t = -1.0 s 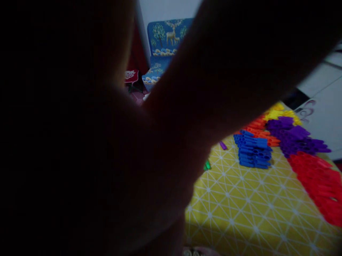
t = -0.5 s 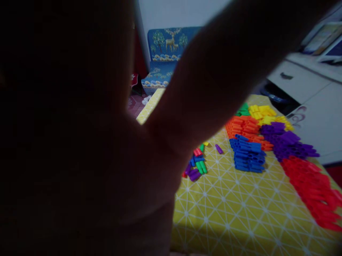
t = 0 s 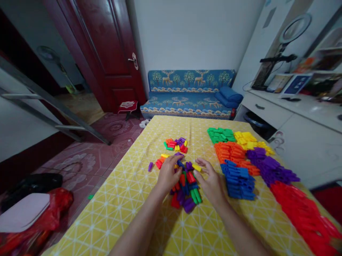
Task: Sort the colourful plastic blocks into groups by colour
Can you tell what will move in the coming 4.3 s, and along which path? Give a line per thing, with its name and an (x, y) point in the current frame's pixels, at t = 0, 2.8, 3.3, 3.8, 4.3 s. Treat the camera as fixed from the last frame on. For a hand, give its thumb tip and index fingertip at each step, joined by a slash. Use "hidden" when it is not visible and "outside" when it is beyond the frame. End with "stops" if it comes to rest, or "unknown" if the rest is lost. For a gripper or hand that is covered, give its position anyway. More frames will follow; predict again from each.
blue plastic block piece: (180, 164) (180, 164) (181, 168) (218, 197) (242, 177)
left hand: (179, 168)/(184, 157) (178, 156)/(184, 153) (182, 169)/(184, 163) (182, 169)/(184, 166) (182, 170)/(185, 168)

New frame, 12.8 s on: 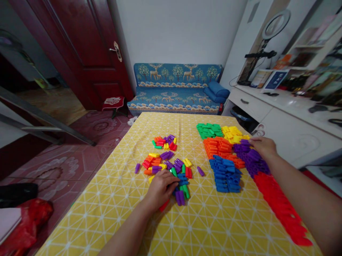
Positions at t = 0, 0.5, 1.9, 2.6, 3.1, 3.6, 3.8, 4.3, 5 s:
orange plastic block piece: hidden hidden hidden hidden (162, 169) (178, 168) (180, 167) (227, 144) hidden
left hand: (178, 183)/(182, 182) (176, 179)/(179, 179) (167, 166)/(171, 158) (165, 162)/(170, 151) (170, 160)/(168, 156) (175, 164)/(174, 165) (170, 157)/(168, 161) (148, 147)/(154, 149) (160, 152)/(163, 151)
right hand: (249, 140)/(251, 142) (193, 164)/(191, 157) (182, 163)/(184, 153) (178, 165)/(177, 157) (180, 166)/(180, 156) (176, 170)/(177, 164) (177, 169)/(179, 164) (225, 149)/(229, 143) (215, 152)/(212, 150)

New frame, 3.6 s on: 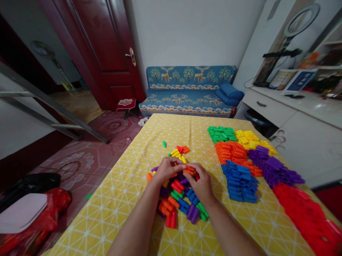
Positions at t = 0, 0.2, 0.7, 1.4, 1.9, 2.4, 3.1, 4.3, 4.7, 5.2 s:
orange plastic block piece: (189, 171) (190, 169) (242, 150) hidden hidden hidden hidden hidden hidden hidden
yellow plastic block piece: (183, 159) (183, 159) (183, 159) (183, 159) (183, 163) (180, 157) (185, 168) (248, 135) hidden hidden
left hand: (186, 167)/(184, 167) (180, 158)/(179, 163) (159, 148)/(164, 149) (171, 153)/(173, 152) (176, 168)/(188, 160) (181, 159)/(180, 167) (191, 176)/(184, 178) (190, 173)/(185, 174) (189, 168)/(187, 170) (175, 155)/(179, 147)
right hand: (186, 172)/(187, 167) (187, 172)/(190, 166) (240, 154)/(245, 148) (228, 157)/(225, 154) (193, 175)/(187, 163) (192, 172)/(189, 165) (189, 173)/(187, 166) (250, 134)/(248, 135) (196, 166)/(194, 163) (196, 166)/(193, 166)

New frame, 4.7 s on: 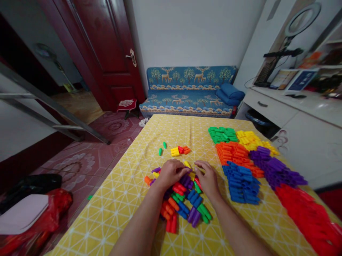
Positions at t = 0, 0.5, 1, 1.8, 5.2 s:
yellow three-barrel plastic block: (175, 151) (177, 151) (184, 161) (191, 166) hidden
left hand: (189, 169)/(187, 172) (176, 156)/(179, 148) (188, 162)/(188, 163) (191, 172)/(189, 170) (187, 169)/(190, 171)
right hand: (197, 167)/(195, 164) (197, 167)/(194, 167) (193, 170)/(193, 164) (191, 173)/(194, 163) unknown

